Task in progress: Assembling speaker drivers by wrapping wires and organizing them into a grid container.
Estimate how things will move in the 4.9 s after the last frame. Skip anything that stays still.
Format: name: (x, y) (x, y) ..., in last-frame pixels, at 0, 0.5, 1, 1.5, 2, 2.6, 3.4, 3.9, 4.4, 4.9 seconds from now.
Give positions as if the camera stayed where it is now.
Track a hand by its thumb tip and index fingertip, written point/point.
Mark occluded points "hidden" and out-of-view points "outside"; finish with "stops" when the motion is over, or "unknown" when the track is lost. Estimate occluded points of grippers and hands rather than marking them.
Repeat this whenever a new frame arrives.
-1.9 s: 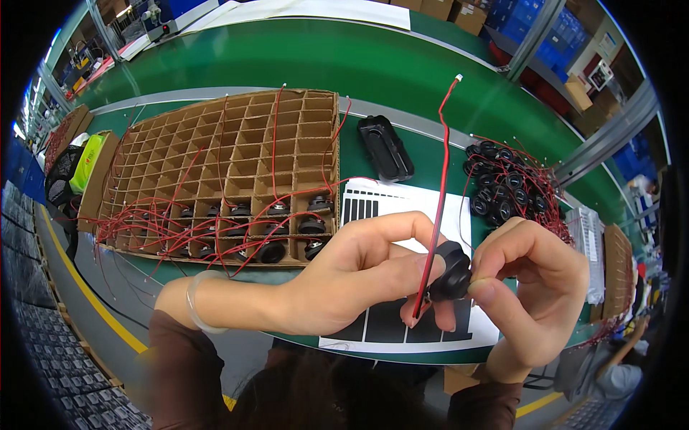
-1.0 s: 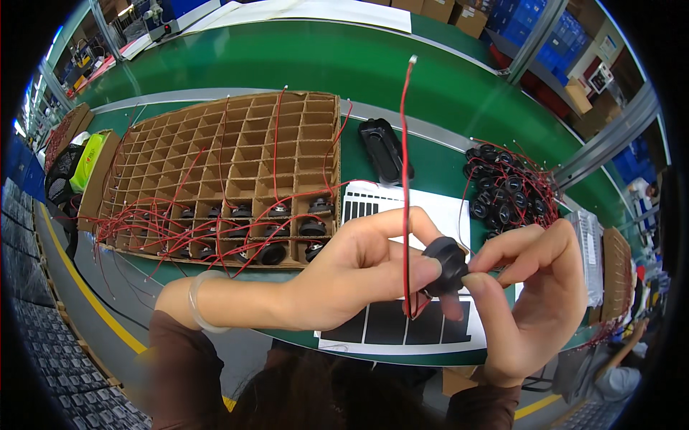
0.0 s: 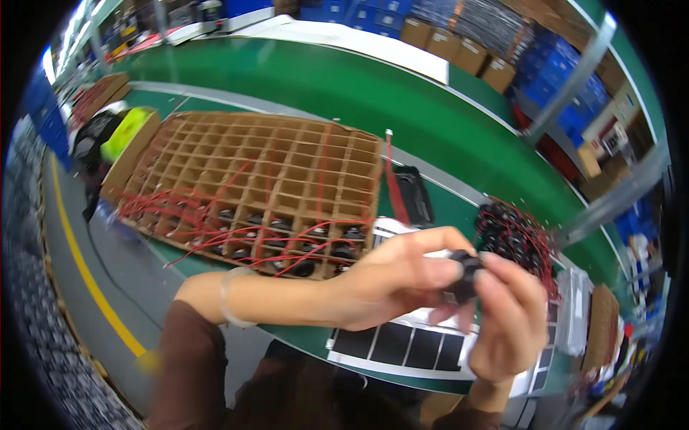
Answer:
round black speaker driver with red wire: (461, 276) (164, 93) (177, 114) (177, 122) (176, 125) (174, 129) stops
left hand: (461, 263)/(476, 267) (165, 79)/(165, 85) (179, 116)/(172, 115) (182, 122)/(171, 122) (178, 121)/(168, 120) (170, 135)/(179, 128) (173, 118)/(170, 118) (166, 117)/(164, 114) (169, 121)/(174, 119) (169, 125)/(170, 123)
right hand: (486, 302)/(474, 275) (511, 264)/(515, 231) (483, 261)/(481, 234) (473, 261)/(471, 233) (461, 265)/(458, 239) (458, 267)/(456, 243) (448, 273)/(445, 250) (447, 277)/(447, 255) (447, 279)/(446, 257) unknown

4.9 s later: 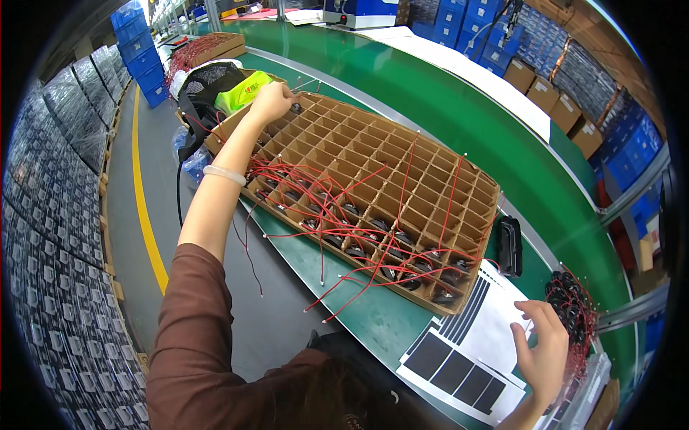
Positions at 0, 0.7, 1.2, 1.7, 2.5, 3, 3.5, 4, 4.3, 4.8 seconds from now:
round black speaker driver with red wire: hidden hidden hidden (550, 408) (550, 408) (546, 406) (586, 426) outside outside (497, 429)
left hand: (290, 99)/(291, 98) (301, 99)/(294, 97) (392, 93)/(392, 93) unknown

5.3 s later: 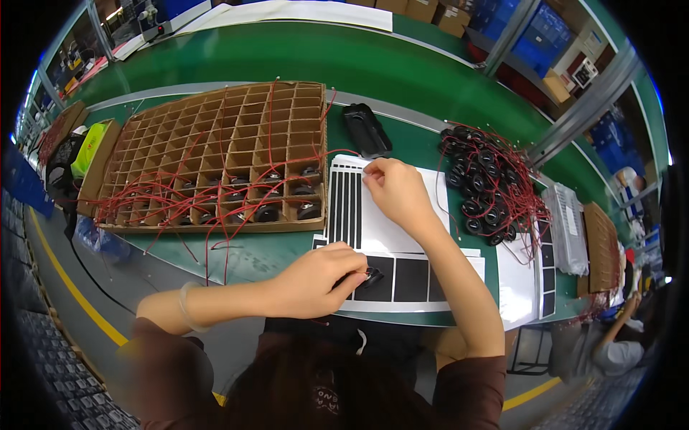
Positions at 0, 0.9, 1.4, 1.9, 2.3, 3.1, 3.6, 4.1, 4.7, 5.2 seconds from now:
round black speaker driver with red wire: (370, 277) (358, 262) (356, 256) (400, 250) (454, 257) (421, 215) (461, 186) (438, 119) (447, 145) (450, 158)
narrow black adhesive strip: (358, 210) (359, 207) (367, 198) (432, 228) (479, 225) (508, 191) (483, 153) (510, 119) (479, 168) (473, 172)
left hand: (361, 279)/(356, 277) (346, 265)/(341, 270) (344, 257)/(342, 264) (377, 246)/(368, 261) (425, 246)/(421, 264) (386, 203)/(385, 226) (444, 206)/(440, 149) (420, 117)/(436, 118) (433, 142)/(435, 145) (432, 172)/(435, 151)
right hand: (372, 178)/(373, 173) (367, 175)/(372, 174) (389, 173)/(388, 180) (470, 230)/(479, 214) (466, 231)/(479, 218) (468, 253)/(506, 185) (444, 218)/(486, 145) (505, 154)/(510, 124) (481, 184)/(491, 169) (478, 189)/(491, 171)

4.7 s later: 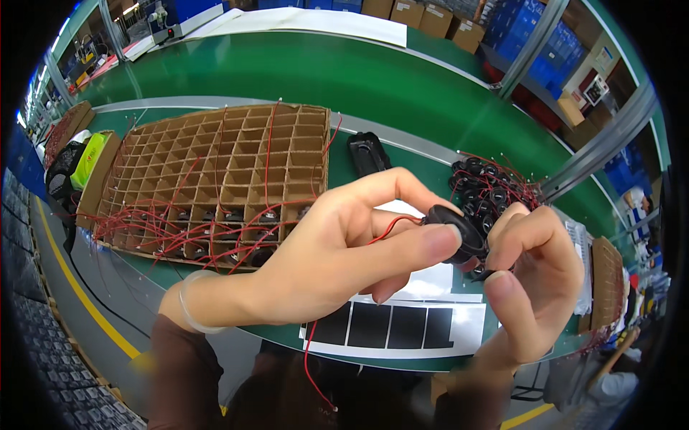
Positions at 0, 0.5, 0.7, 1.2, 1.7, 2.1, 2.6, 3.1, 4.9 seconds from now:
round black speaker driver with red wire: (455, 233) (458, 248) (460, 249) (458, 244) (458, 247) (454, 244) (445, 237) (436, 219) (438, 223)
narrow black adhesive strip: (487, 274) (483, 274) (486, 275) (485, 273) (480, 274) (478, 269) (471, 261) (465, 247) (492, 258)
left hand: (438, 231)/(443, 215) (432, 264)/(441, 225) (436, 266)/(444, 226) (435, 258)/(443, 222) (433, 267)/(438, 226) (436, 267)/(438, 220) (427, 249)/(433, 221) (427, 261)/(430, 201) (449, 251)/(445, 185)
right hand: (486, 282)/(502, 256) (482, 287)/(501, 259) (486, 288)/(505, 260) (485, 288)/(503, 262) (480, 282)/(498, 261) (475, 279)/(496, 254) (473, 271)/(485, 247) (462, 264)/(476, 247) (493, 260)/(503, 253)

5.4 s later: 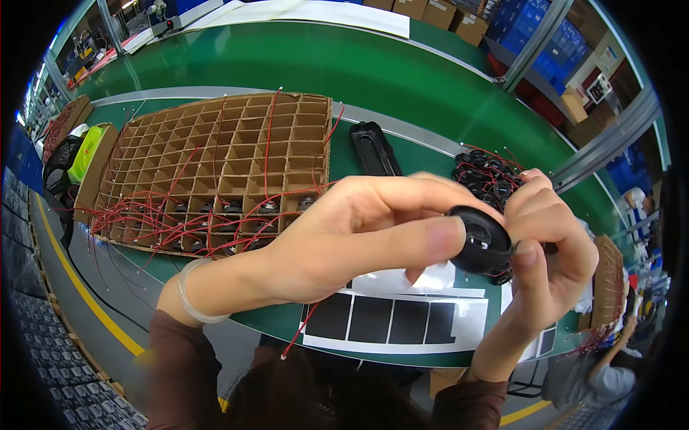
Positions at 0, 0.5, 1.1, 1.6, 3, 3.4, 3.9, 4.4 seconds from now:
round black speaker driver with red wire: (477, 240) (456, 191) (435, 161) (435, 159) (472, 227) (451, 175) (444, 187) (445, 158)
narrow black adhesive strip: (514, 248) (479, 217) (490, 221) (483, 210) (507, 233) (509, 157) (474, 215) (485, 212)
left hand: (480, 228)/(476, 226) (455, 219)/(468, 174) (428, 214)/(430, 112) (420, 195)/(432, 116) (482, 250)/(477, 203) (434, 162)/(454, 139) (459, 219)/(456, 174) (447, 170)/(440, 139)
right hand: (509, 249)/(513, 240) (479, 222)/(485, 229) (476, 238)/(528, 151) (502, 224)/(507, 218) (507, 248)/(516, 220) (494, 232)/(526, 139) (460, 228)/(499, 162) (505, 236)/(514, 218)

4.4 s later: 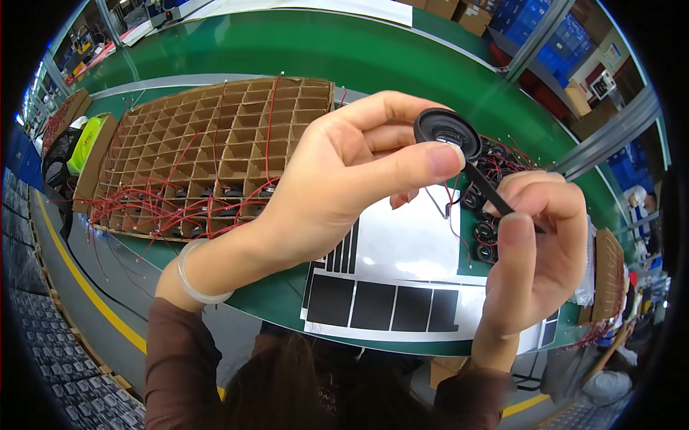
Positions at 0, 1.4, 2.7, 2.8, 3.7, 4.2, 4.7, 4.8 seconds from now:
round black speaker driver with red wire: (448, 135) (457, 178) (461, 177) (463, 181) (471, 203) (471, 234) (450, 163) (449, 166)
narrow black adhesive strip: (490, 191) (491, 204) (494, 207) (498, 208) (510, 234) (510, 247) hidden hidden
left hand: (451, 145)/(442, 119) (458, 193)/(462, 153) (444, 210)/(452, 150) (448, 216)/(453, 152) (441, 268)/(457, 165) (436, 299)/(461, 191) (446, 213)/(437, 142) (443, 217)/(431, 138)
right hand: (511, 216)/(519, 199) (458, 224)/(495, 174) (494, 206)/(511, 199) (494, 206)/(511, 199) (506, 233)/(523, 218) (493, 242)/(518, 230) (467, 221)/(506, 161) (462, 196)/(549, 108)

